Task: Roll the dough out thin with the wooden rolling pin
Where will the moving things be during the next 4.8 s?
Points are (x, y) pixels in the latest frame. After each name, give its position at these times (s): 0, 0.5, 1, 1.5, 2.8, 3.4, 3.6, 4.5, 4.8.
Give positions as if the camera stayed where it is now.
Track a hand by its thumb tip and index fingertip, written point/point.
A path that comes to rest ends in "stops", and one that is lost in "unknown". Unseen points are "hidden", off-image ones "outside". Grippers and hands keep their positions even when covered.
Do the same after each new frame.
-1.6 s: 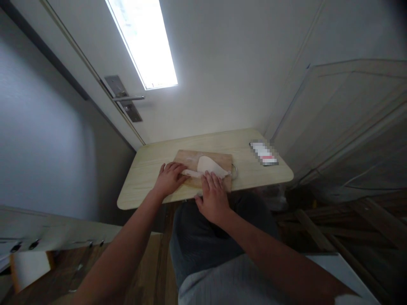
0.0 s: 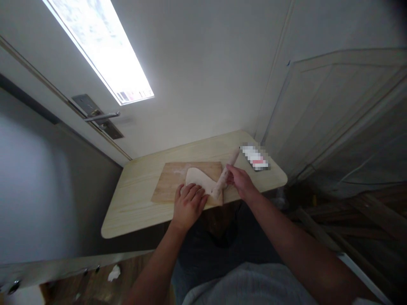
wooden rolling pin: (226, 172) (222, 171) (215, 169) (218, 172) (204, 183) (188, 184) (187, 182) (192, 182) (190, 185)
flat pale dough: (200, 180) (198, 179) (203, 181) (192, 183) (197, 188) (194, 188) (194, 189) (197, 188) (198, 187)
left hand: (206, 197)/(206, 193) (202, 197)/(205, 187) (209, 194)/(210, 178) (193, 193)/(185, 180) (194, 175)/(193, 172) (181, 189)/(181, 183) (180, 186)/(180, 180) (191, 205)/(188, 197) (196, 209)/(198, 201)
right hand: (226, 165)/(226, 171) (220, 165)/(221, 171) (210, 161)/(211, 167) (214, 164)/(216, 171) (211, 190)/(207, 182) (194, 172)/(197, 166) (193, 172)/(197, 165) (197, 174)/(207, 180) (195, 172)/(205, 177)

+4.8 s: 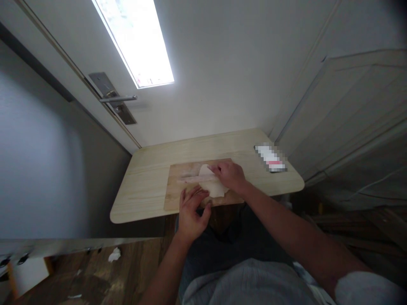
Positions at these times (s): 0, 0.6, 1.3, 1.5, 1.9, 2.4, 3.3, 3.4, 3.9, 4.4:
wooden rolling pin: (202, 179) (205, 177) (206, 175) (205, 173) (206, 171) stops
left hand: (209, 204)/(211, 197) (199, 177)/(198, 178) (200, 173)/(199, 168) (199, 170)/(199, 166) (199, 163)/(198, 161) (199, 161)/(198, 163) (200, 165)/(198, 165) (199, 165)/(198, 165) (198, 163)/(196, 166) (197, 159)/(194, 164)
right hand: (210, 166)/(218, 172) (210, 162)/(213, 160) (206, 158)/(212, 155) (206, 155)/(213, 154) (206, 149)/(214, 151) (205, 148)/(212, 152) (205, 155)/(212, 157) (205, 156)/(211, 158) (204, 154)/(211, 159) (202, 151)/(212, 157)

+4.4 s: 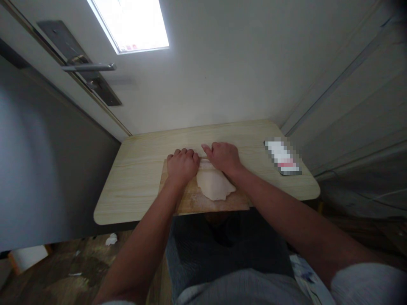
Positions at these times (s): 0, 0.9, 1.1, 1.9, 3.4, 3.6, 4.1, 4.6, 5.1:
wooden rolling pin: (205, 166) (204, 167) (204, 169) (201, 182) (224, 161) (220, 160) (205, 168) (199, 166) (195, 169)
left hand: (197, 155)/(193, 159) (197, 156)/(196, 154) (199, 160)/(197, 155) (195, 174)/(194, 165) (223, 194)/(206, 175) (220, 191)/(205, 176) (196, 153)/(192, 152) (190, 159)/(181, 169) (185, 158)/(179, 167)
right hand: (204, 145)/(214, 152) (207, 150)/(216, 148) (207, 154)/(216, 146) (201, 173)/(215, 157) (233, 173)/(233, 170) (229, 171)/(230, 168) (210, 178)/(212, 170) (209, 160)/(207, 157) (203, 153)/(209, 148)

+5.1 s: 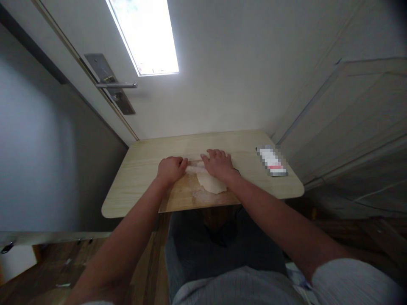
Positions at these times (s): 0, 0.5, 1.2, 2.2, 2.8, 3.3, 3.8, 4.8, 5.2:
wooden rolling pin: (196, 169) (196, 173) (192, 178) (201, 179) (209, 178) (208, 180) (210, 183) (213, 187) (214, 189)
flat pale dough: (211, 180) (209, 182) (204, 176) (210, 181) (213, 180) stops
left hand: (187, 159)/(182, 168) (187, 164)/(182, 170) (183, 175)/(184, 166) (189, 188)/(186, 181) (201, 188)/(197, 184) (200, 185)/(194, 192) (200, 187)/(193, 196) (201, 192)/(199, 183) (202, 196)/(201, 184)
right hand: (203, 156)/(208, 152) (202, 161)/(208, 151) (197, 172)/(208, 157) (215, 170)/(213, 165) (226, 165)/(221, 160) (214, 160)/(212, 154) (219, 167)/(217, 159) (226, 175)/(223, 167) (229, 178)/(226, 168)

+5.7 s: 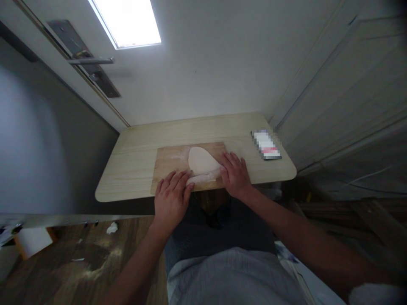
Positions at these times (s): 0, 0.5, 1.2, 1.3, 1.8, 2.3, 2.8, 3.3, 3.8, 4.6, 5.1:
wooden rolling pin: (205, 177) (207, 182) (218, 156) (221, 149) (221, 145) (220, 146) (218, 147) (202, 151) (195, 154) (198, 160) (199, 161)
left hand: (192, 186)/(191, 174) (192, 191)/(190, 181) (197, 173)/(186, 158) (208, 179)/(202, 162) (215, 177)/(215, 161) (218, 179)/(216, 179) (202, 176)/(197, 166) (199, 179)/(197, 173) (194, 173)/(194, 170) (192, 152)/(187, 153) (194, 151)/(191, 147)
right hand: (222, 169)/(220, 156) (226, 177)/(223, 163) (234, 167)/(233, 162) (234, 164)/(235, 161) (231, 163)/(232, 161) (230, 163)/(231, 161) (229, 162)/(230, 160) (213, 165)/(216, 162) (209, 164)/(212, 159) (207, 148)/(211, 143) (206, 146)/(211, 140)

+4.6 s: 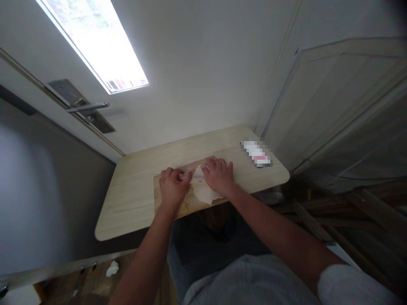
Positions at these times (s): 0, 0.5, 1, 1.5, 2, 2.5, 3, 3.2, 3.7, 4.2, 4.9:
wooden rolling pin: (196, 179) (198, 179) (199, 177) (200, 173) (199, 175) (198, 177) (198, 178) (197, 178) (196, 179) (194, 183) (192, 188)
left hand: (190, 172)/(185, 174) (191, 171)/(189, 167) (193, 165)/(190, 162) (191, 161)/(191, 161) (192, 164)/(191, 166) (191, 165)/(190, 166) (191, 168)/(190, 166) (190, 169)/(190, 167) (190, 173)/(189, 168) (187, 179)/(188, 172) (184, 188)/(184, 179)
right hand: (203, 166)/(206, 160) (202, 165)/(206, 157) (202, 160)/(208, 156) (205, 155)/(211, 156) (205, 159)/(210, 158) (205, 162)/(209, 155) (204, 165)/(208, 156) (203, 167)/(207, 156) (201, 170)/(205, 158) (197, 177)/(204, 165) (191, 196)/(201, 175)

